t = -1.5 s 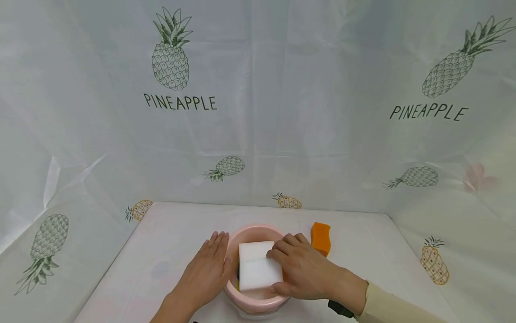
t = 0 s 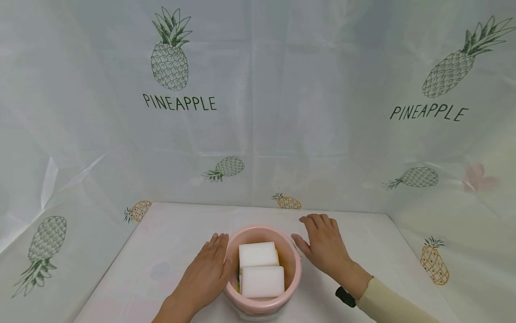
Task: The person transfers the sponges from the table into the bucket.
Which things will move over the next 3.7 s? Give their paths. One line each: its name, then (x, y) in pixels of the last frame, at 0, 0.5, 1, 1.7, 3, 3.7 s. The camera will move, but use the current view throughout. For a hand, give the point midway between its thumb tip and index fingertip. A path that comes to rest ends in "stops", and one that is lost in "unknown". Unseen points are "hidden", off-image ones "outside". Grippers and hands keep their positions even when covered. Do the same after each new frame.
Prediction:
orange sponge: (318, 237) (315, 236) (318, 234) (332, 239) (331, 232) hidden
right hand: (301, 232) (315, 238) (320, 243) (346, 246) (343, 241) unknown

